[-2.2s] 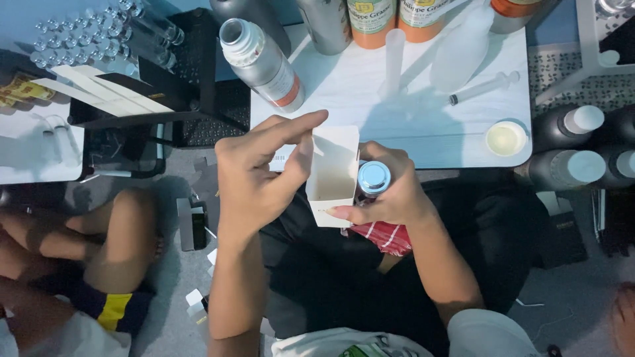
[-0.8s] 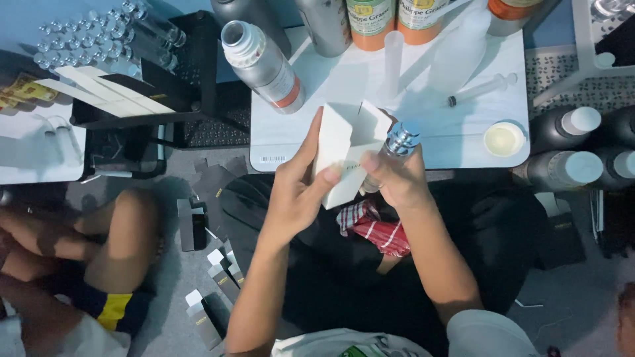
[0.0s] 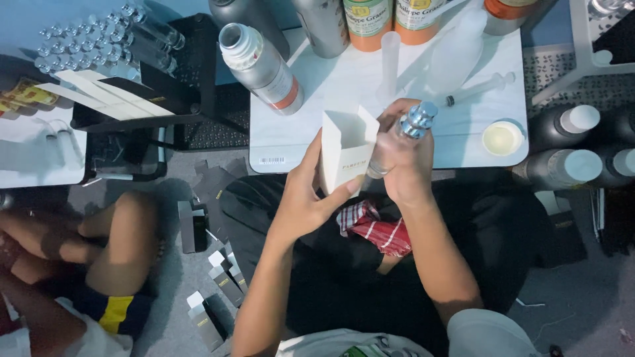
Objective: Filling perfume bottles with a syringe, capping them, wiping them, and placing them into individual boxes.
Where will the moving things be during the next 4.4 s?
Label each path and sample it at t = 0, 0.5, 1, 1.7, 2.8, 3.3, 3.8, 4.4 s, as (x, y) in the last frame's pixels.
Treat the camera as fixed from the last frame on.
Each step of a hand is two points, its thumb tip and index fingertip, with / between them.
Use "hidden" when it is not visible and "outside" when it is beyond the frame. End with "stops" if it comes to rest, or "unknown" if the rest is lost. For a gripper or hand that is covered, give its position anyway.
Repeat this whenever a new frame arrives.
white perfume box: (346, 154) (344, 171) (348, 172) (345, 163) (346, 138) (342, 131) (332, 120) (342, 131)
clear glass perfume bottle: (399, 142) (415, 128) (410, 128) (381, 128) (353, 123) (344, 128) (337, 114) (341, 119)
left hand: (356, 183)/(328, 125) (348, 198)/(335, 148) (353, 200)/(342, 151) (354, 190)/(334, 142) (352, 158)/(337, 114) (349, 162)/(334, 112) (351, 147)/(319, 109) (350, 150)/(313, 103)
right hand: (384, 134)/(393, 112) (435, 122)/(431, 94) (426, 131)/(421, 99) (379, 146)/(384, 108) (340, 130)/(354, 110) (325, 143)/(348, 101) (325, 142)/(344, 104) (339, 140)/(355, 98)

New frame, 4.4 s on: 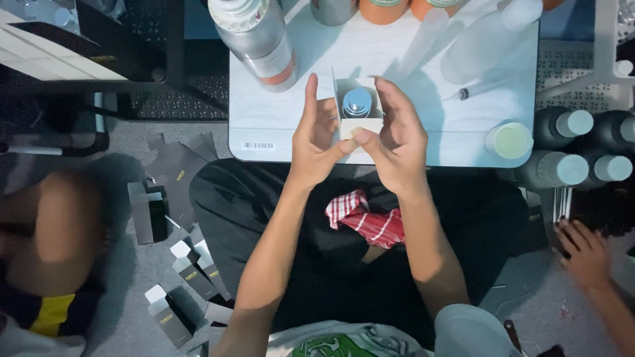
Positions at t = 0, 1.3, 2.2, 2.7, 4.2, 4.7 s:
white perfume box: (357, 119) (270, 147) outside outside outside outside
clear glass perfume bottle: (357, 105) (274, 143) hidden hidden hidden hidden
left hand: (362, 142)/(321, 80) (292, 162)/(241, 128) outside outside (3, 73)/outside outside
right hand: (354, 132)/(380, 80) (259, 177)/(275, 115) (136, 34)/(122, 6) (94, 1)/outside outside outside

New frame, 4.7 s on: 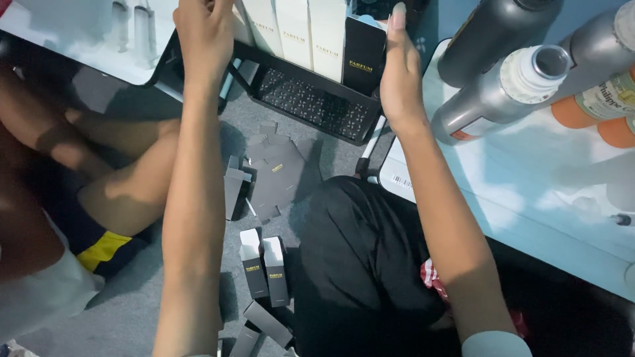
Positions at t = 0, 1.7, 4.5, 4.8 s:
white perfume box: (239, 22) (233, 10) hidden (238, 11)
clear glass perfume bottle: hidden hidden (515, 212) (575, 292)
silver spray cap with tube: hidden hidden (535, 166) (579, 283)
left hand: outside (126, 69)/(122, 35) (508, 198)/(541, 187) (626, 319)/(609, 295)
right hand: (399, 32)/(392, 11) (408, 4)/(361, 9) (468, 248)/(547, 215) (516, 290)/(553, 261)

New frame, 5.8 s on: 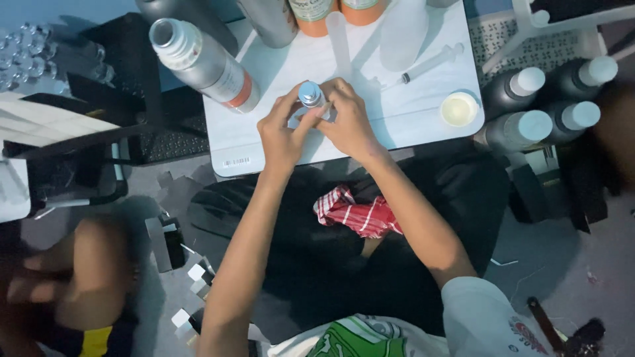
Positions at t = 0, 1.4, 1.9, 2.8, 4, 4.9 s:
clear glass perfume bottle: (314, 105) (311, 108) (308, 101) (298, 100) (321, 93) (316, 104)
silver spray cap with tube: (310, 94) (308, 92) (304, 86) (294, 93) (316, 72) (299, 78)
left hand: (322, 109)/(304, 80) (320, 131)/(287, 97) (316, 126)/(291, 100) (302, 106)/(289, 88) (362, 64)/(299, 60) (335, 83)/(303, 67)
right hand: (308, 112)/(311, 96) (329, 127)/(320, 105) (323, 121)/(314, 97) (298, 119)/(300, 101) (308, 107)/(325, 109) (311, 120)/(313, 86)

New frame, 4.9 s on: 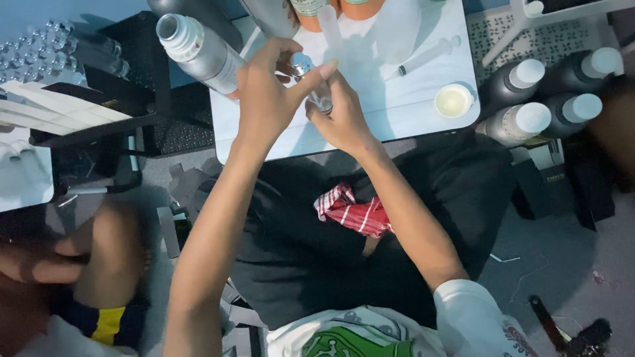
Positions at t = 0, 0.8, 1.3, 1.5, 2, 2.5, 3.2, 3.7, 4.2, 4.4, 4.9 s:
silver spray cap with tube: (302, 66) (303, 70) (298, 55) (280, 43) (235, 47) (283, 93) stops
clear plastic syringe: (429, 57) (429, 57) (429, 57) (429, 57) (429, 57) (429, 57) (429, 57) (424, 71) (419, 62) (425, 52) (423, 56)
left hand: (330, 69)/(300, 53) (327, 66)/(295, 67) (318, 71)/(294, 44) (302, 58)/(274, 34) (256, 55)/(223, 53) (297, 96)/(279, 85) (274, 115)/(271, 107) (408, 88)/(420, 70) (424, 77)/(427, 64) (426, 75)/(427, 58) (422, 76)/(431, 66)
right hand: (310, 107)/(312, 73) (304, 108)/(309, 75) (310, 106)/(314, 71) (309, 101)/(318, 74) (309, 100)/(321, 75) (301, 102)/(307, 76) (322, 127)/(342, 72) (429, 70)/(445, 50) (444, 65)/(445, 49) stops

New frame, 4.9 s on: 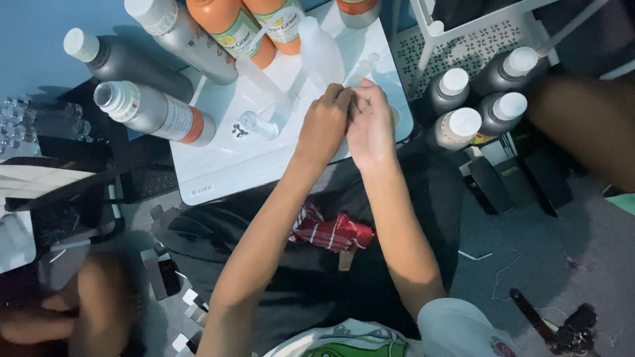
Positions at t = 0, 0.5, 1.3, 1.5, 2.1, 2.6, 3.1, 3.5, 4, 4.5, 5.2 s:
clear plastic syringe: (360, 74) (360, 89) (291, 137) (254, 143) (228, 114) (235, 117) (232, 37) (175, 51) (167, 53) (170, 75) (170, 84)
open aluminium bottle with orange-striped label: (157, 114) (157, 114) (157, 114) (157, 114) (155, 112) (150, 129) (139, 139) (129, 132) stops
left hand: (348, 98)/(354, 88) (354, 91)/(364, 86) (151, 185)/(131, 185) (101, 149)/(34, 140) (144, 138)/(79, 114) (151, 162)/(82, 119) (141, 163)/(93, 126) (113, 165)/(52, 120) (80, 109)/(45, 102) (77, 107)/(47, 103) (88, 110)/(55, 97)
right hand: (361, 87)/(365, 71) (366, 90)/(369, 71) (225, 166)/(221, 147) (189, 167)/(179, 160) (160, 135)/(150, 124) (156, 148)/(141, 132) (26, 82)/(39, 106) outside/(7, 101) outside (22, 81)/(6, 59) (23, 72)/(21, 63)

